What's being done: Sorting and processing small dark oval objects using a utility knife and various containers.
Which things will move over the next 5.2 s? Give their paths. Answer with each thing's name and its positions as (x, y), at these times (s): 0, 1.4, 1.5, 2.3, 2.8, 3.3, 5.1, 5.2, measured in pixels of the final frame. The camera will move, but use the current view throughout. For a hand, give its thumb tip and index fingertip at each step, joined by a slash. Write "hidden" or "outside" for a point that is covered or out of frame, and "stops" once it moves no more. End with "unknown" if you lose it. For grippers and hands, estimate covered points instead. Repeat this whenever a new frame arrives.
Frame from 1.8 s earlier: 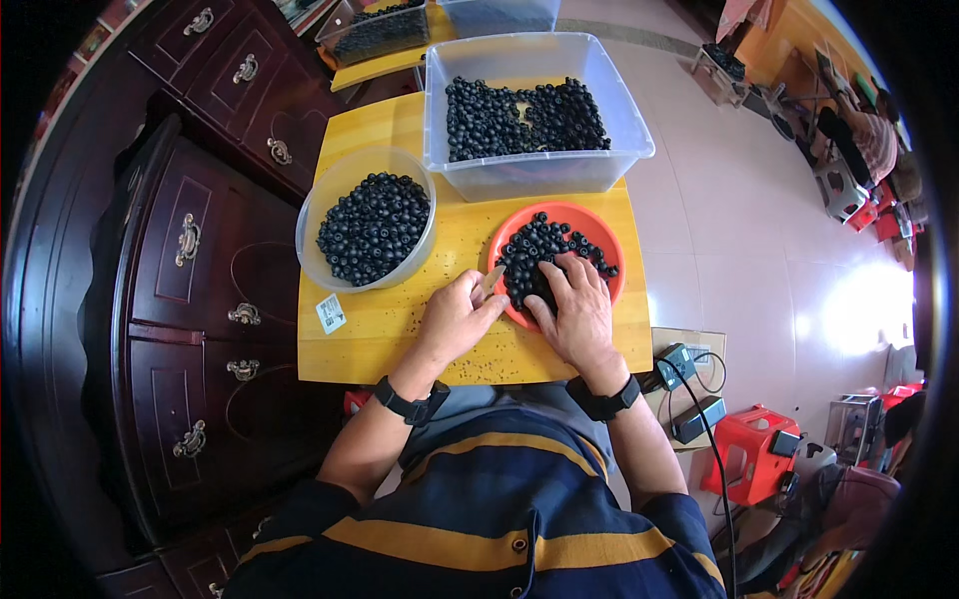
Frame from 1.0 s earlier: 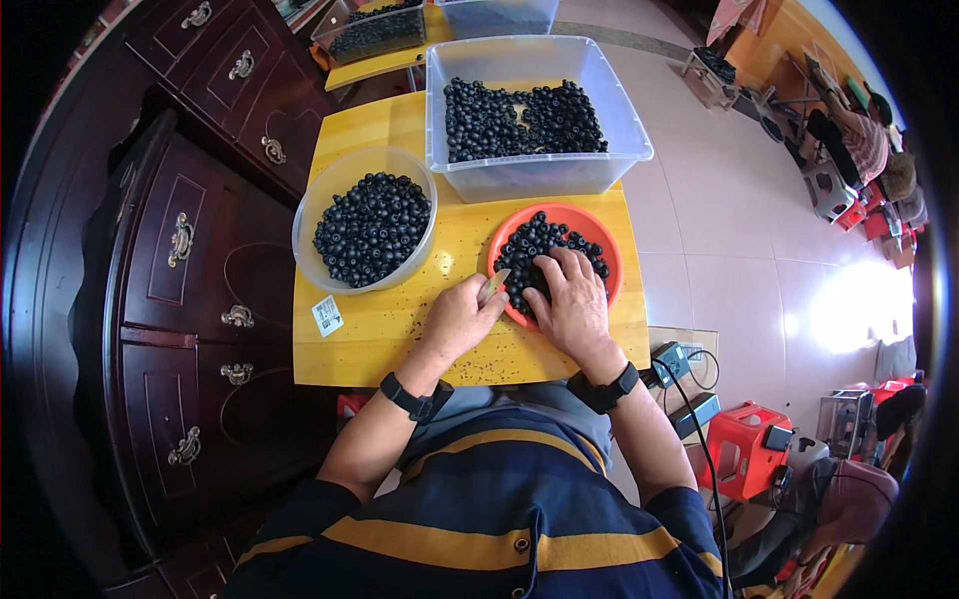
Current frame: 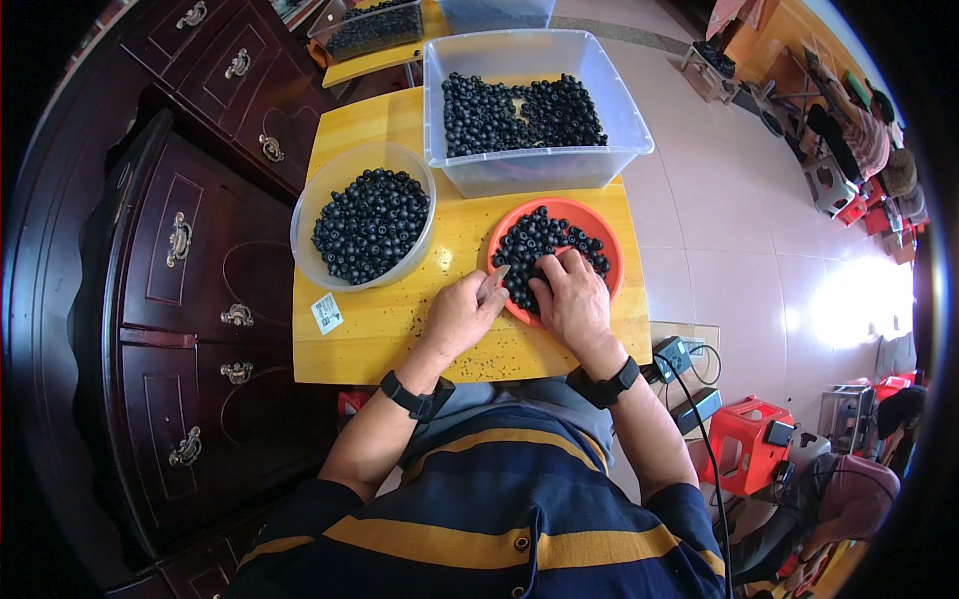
small metal utility knife blade: (494, 280) (494, 278) (475, 273) (520, 296) (521, 304) (506, 301) (494, 306) (494, 306)
handful of black oval beads: (557, 279) (595, 270) (593, 270) (548, 287) (544, 301) (527, 328) (540, 346) (540, 346)
left hand: (503, 292)/(488, 294) (505, 295)/(484, 300) (496, 291)/(478, 297) (532, 306)/(519, 293) (525, 317)/(517, 309) (508, 318)/(494, 315) (524, 322)/(528, 315) (524, 323)/(528, 314)
right hand: (537, 281)/(544, 268) (602, 226)/(590, 231) (599, 227)/(586, 232) (562, 258)/(543, 252) (550, 267)/(543, 273) (526, 287)/(505, 308) (536, 309)/(523, 319) (535, 308)/(522, 319)

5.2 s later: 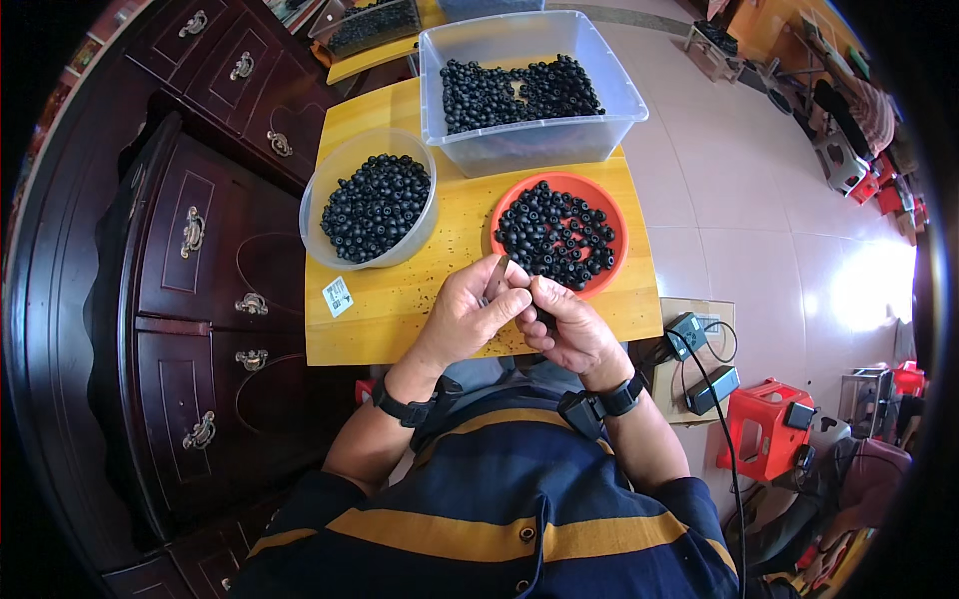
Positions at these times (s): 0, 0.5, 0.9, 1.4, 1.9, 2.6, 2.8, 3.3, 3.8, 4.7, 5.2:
small metal utility knife blade: (496, 277) (513, 270) (526, 275) (529, 283) (531, 288) (519, 277) (522, 276) (520, 263) (420, 193) (524, 298) (518, 298)
left hand: (526, 293)/(531, 285) (519, 288)/(509, 277) (530, 288)/(512, 283) (545, 304)/(512, 293) (546, 303)/(512, 297) (544, 292)/(522, 300) (538, 293)/(519, 304) (539, 285)/(512, 289) (445, 211)/(424, 195) (530, 314)/(524, 278) (508, 314)/(517, 284)
right hand: (539, 279)/(527, 291) (559, 266)/(540, 276) (558, 266)/(535, 281) (547, 277)/(534, 283) (548, 275)/(544, 285) (546, 276)/(543, 293) (551, 278)/(542, 294) (537, 273)/(528, 286) (548, 260)/(514, 274) (539, 272)/(513, 275) (541, 273)/(511, 276)

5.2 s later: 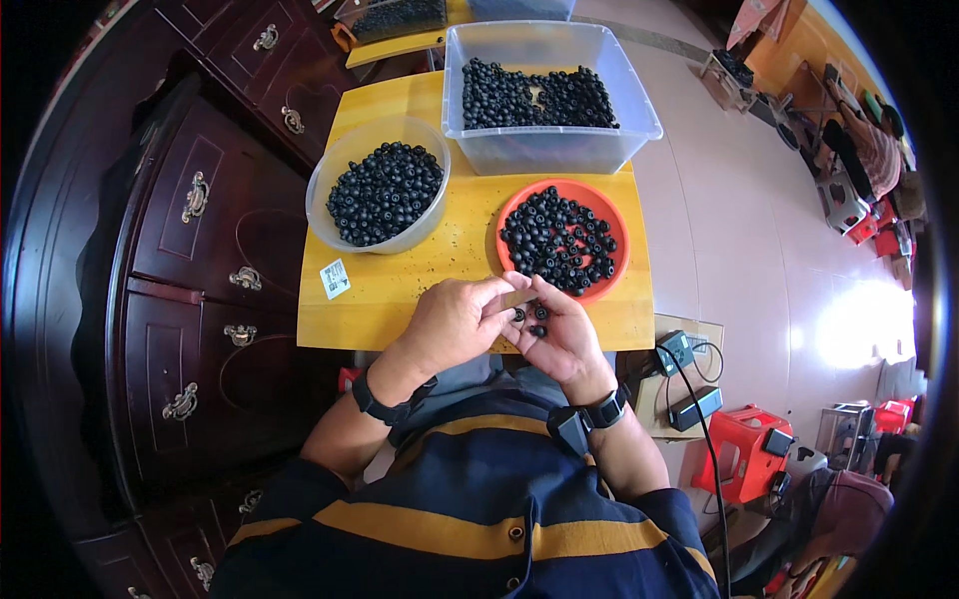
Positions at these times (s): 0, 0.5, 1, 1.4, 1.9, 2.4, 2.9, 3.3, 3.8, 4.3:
small metal utility knife blade: (517, 298) (515, 286) (491, 279) (490, 273) (518, 286) (522, 289) (520, 288) (489, 258) (500, 285) (531, 303)
black oval bead: (518, 314) (520, 306) (521, 298) (521, 297) (525, 295) (528, 293) (532, 291) hidden hidden hidden
left hand: (506, 313)/(518, 285) (512, 299)/(508, 283) (515, 297)/(521, 289) (510, 289)/(509, 293) (525, 305)/(510, 288) (536, 308)/(510, 290) (530, 300)/(518, 286) (492, 263)/(483, 248) (498, 298)/(502, 275) (523, 316)/(522, 296)
right hand: (541, 276)/(512, 275) (533, 285)/(518, 283) (533, 285)/(526, 289) (536, 285)/(531, 288) (536, 282)/(532, 282) (537, 284)/(535, 285) (543, 278)/(538, 281) (540, 280)/(524, 286) (547, 275)/(508, 279) (549, 273)/(514, 270)

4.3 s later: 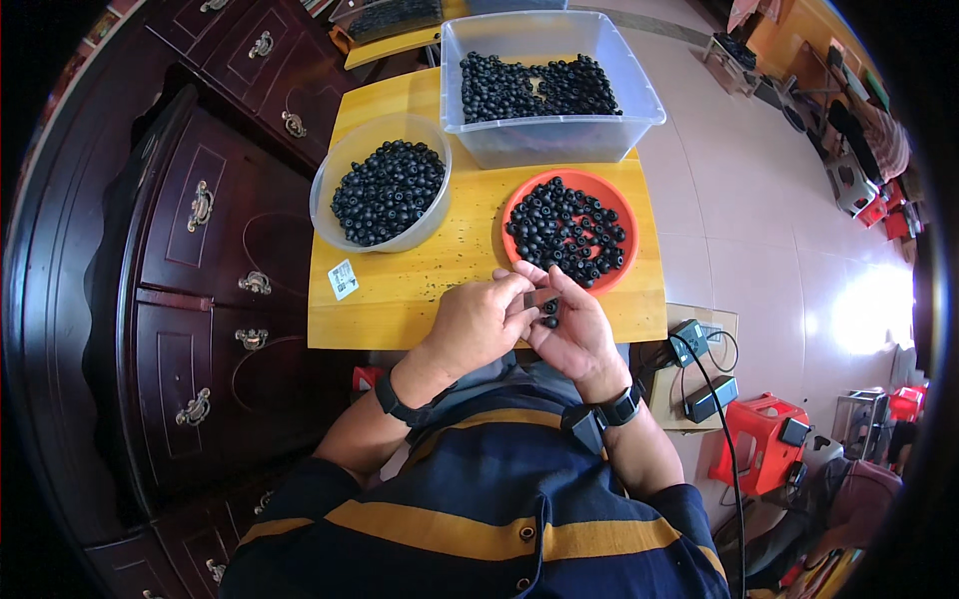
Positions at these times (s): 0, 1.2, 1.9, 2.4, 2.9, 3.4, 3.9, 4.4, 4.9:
small metal utility knife blade: (539, 297) (516, 289) (520, 308) (529, 275) (535, 283) (536, 284) (539, 288) (530, 276) (503, 262)
left hand: (531, 310)/(530, 289) (534, 296)/(546, 274) (542, 292)/(551, 274) (547, 301)/(518, 284) (554, 310)/(520, 290) (552, 307)/(538, 274) (553, 304)/(517, 293) (528, 287)/(514, 272) (504, 274)/(501, 251)
right hand: (556, 265)/(521, 263) (557, 278)/(541, 279) (560, 277)/(541, 273) (557, 278)/(545, 279) (548, 280)/(546, 288) (548, 280)/(545, 288) (552, 276)/(549, 281) (551, 277)/(544, 283) (554, 272)/(525, 276)

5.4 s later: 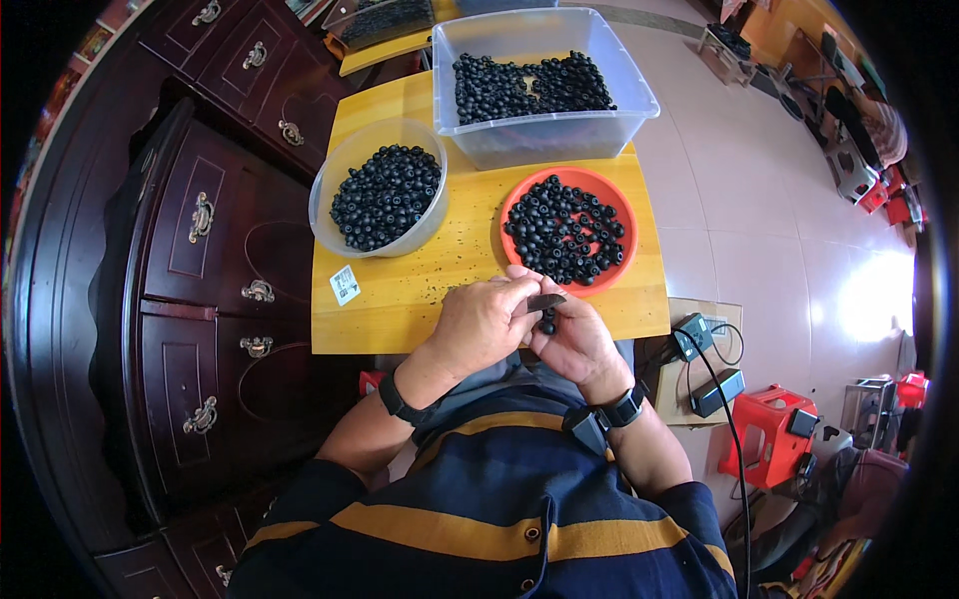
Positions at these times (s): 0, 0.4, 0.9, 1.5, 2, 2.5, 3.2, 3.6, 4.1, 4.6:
small metal utility knife blade: (544, 301) (545, 299) (514, 280) (509, 269) (510, 271) (532, 284) (540, 289) stops
right hand: (551, 276)/(516, 269) (549, 281)/(519, 267) (545, 284)/(539, 286) (554, 271)/(541, 280) stops

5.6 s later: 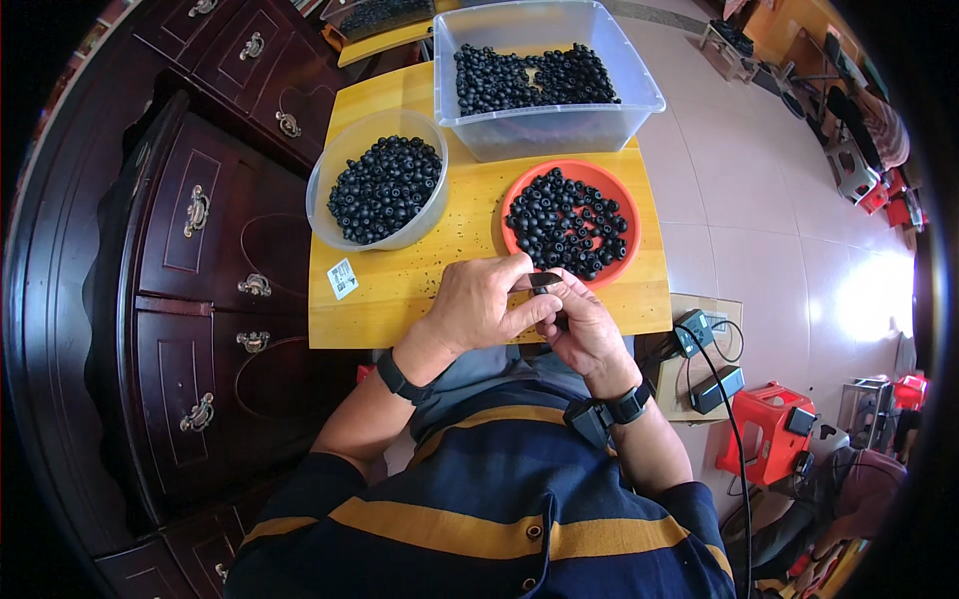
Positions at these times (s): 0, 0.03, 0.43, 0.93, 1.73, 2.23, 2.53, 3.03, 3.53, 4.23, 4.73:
small metal utility knife blade: (542, 279) (542, 279) (541, 276) (539, 274) (464, 262) (556, 303) (534, 286) (509, 300) (500, 292) (512, 292) (503, 291)
handful of black oval beads: (562, 320) (562, 321) (562, 320) (563, 323) (549, 315) (563, 326) (560, 331) (554, 337) (556, 342) (546, 334) (535, 329)
left hand: (558, 303)/(535, 277) (558, 303)/(534, 279) (558, 296)/(531, 285) (546, 292)/(534, 283) (474, 277)/(458, 263) (552, 313)/(547, 290) (532, 301)/(538, 280) (525, 307)/(531, 290) (516, 306)/(520, 306) (532, 318)/(493, 302) (520, 316)/(482, 304)
right hand: (553, 274)/(545, 279) (553, 275)/(545, 279) (555, 274)/(549, 279) (554, 277)/(548, 284) (562, 264)/(526, 267) (564, 271)/(529, 266) (547, 284)/(532, 284) (542, 287)/(534, 288) (545, 292)/(539, 292) (531, 290)/(530, 297) (521, 290)/(519, 292)

